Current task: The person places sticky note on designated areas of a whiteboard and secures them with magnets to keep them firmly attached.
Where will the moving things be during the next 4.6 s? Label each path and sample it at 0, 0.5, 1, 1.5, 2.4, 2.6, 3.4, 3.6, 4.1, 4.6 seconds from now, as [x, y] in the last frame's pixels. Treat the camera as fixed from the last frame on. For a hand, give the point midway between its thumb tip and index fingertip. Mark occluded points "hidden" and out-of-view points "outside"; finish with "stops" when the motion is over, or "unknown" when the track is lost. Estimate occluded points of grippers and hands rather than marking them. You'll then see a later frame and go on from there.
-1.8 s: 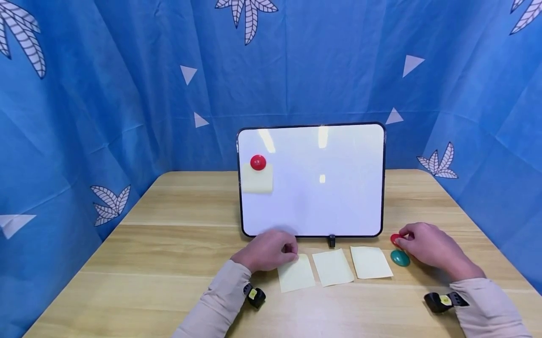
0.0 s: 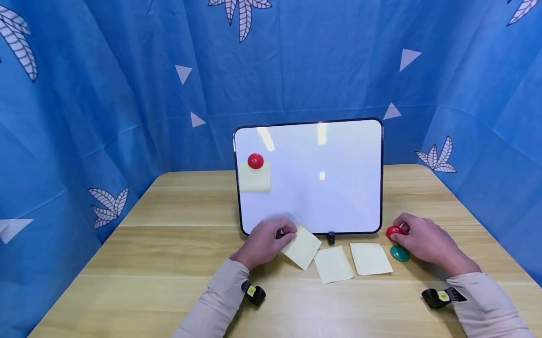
pale yellow sticky note: [302, 247] [302, 238] [303, 232] [304, 223] [301, 215] [301, 215] [296, 208] [294, 206] [291, 202] [289, 201]
round red magnet: [395, 233] [394, 232] [395, 229] [398, 222] [396, 220] [396, 220] [396, 218] [396, 218] [394, 217] [389, 218]
left hand: [292, 237] [292, 232] [291, 228] [291, 225] [288, 219] [287, 218] [282, 212] [281, 212] [278, 208] [277, 206]
right hand: [391, 235] [391, 234] [390, 231] [393, 221] [392, 218] [392, 218] [392, 216] [392, 215] [391, 214] [385, 215]

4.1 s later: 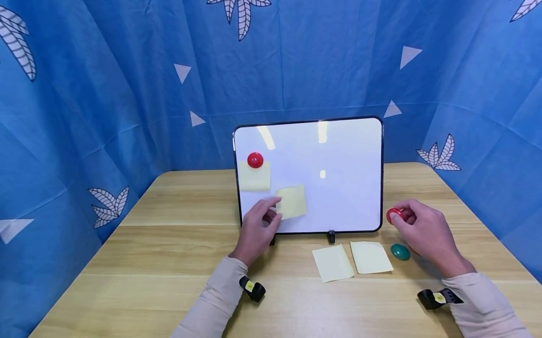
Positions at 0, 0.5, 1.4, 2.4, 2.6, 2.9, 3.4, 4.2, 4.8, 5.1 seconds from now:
pale yellow sticky note: [290, 202] [289, 200] [286, 197] [289, 191] [287, 189] [284, 186] [283, 183] [286, 177] stops
round red magnet: [395, 216] [389, 217] [371, 222] [348, 203] [343, 195] [340, 189] [336, 185] [334, 182] stops
left hand: [278, 208] [277, 206] [274, 200] [275, 192] [274, 191] [271, 186] [269, 182] [271, 178] stops
right hand: [391, 213] [385, 214] [367, 221] [344, 201] [341, 193] [337, 185] [333, 181] [330, 178] stops

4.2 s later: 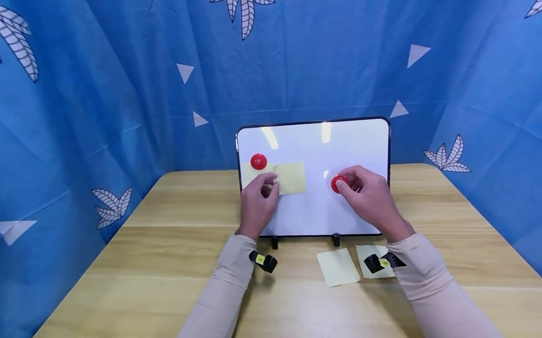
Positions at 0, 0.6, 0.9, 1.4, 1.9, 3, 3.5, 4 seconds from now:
round red magnet: [339, 184] [336, 187] [337, 187] [332, 190] [331, 191] [323, 186] [314, 178] [310, 171]
right hand: [335, 181] [332, 183] [332, 184] [328, 187] [327, 188] [318, 182] [310, 175] [307, 167]

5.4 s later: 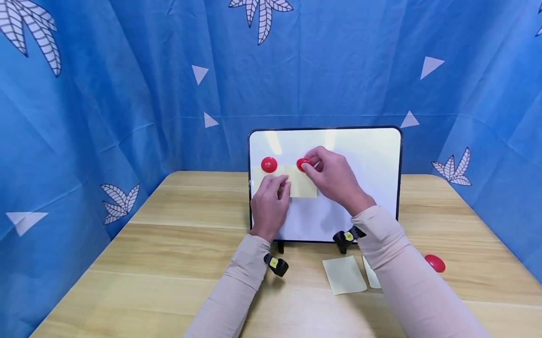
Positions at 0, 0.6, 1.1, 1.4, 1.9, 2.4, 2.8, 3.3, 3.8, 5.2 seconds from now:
left hand: [285, 180] [286, 180] [285, 181] [284, 181] [285, 182] [285, 182] [285, 181] [285, 183] [292, 188] [323, 220]
right hand: [300, 165] [295, 165] [293, 165] [293, 165] [295, 162] [295, 161] [296, 161] [303, 165] [312, 181] [337, 207]

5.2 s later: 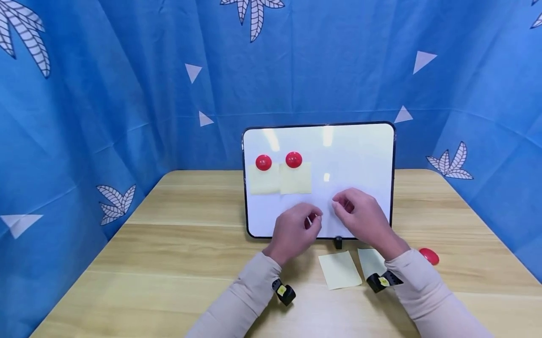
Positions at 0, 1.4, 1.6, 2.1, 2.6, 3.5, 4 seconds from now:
left hand: [317, 217] [323, 258] [323, 263] [326, 269] [321, 269] [323, 268] [326, 259]
right hand: [332, 204] [359, 227] [365, 228] [379, 234] [389, 234] [398, 246] [400, 248]

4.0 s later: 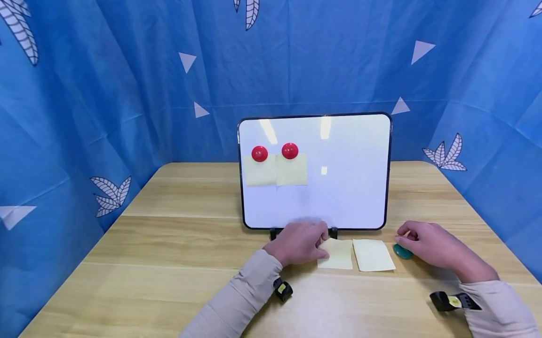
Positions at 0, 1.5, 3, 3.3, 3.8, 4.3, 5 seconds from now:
pale yellow sticky note: [335, 253] [335, 252] [335, 253] [335, 252] [335, 252] [336, 252] [332, 238]
round green magnet: [403, 251] [402, 249] [395, 245] stops
left hand: [321, 250] [318, 245] [318, 246] [320, 245] [320, 245] [319, 243] [316, 233]
right hand: [394, 239] [396, 250] [389, 246] stops

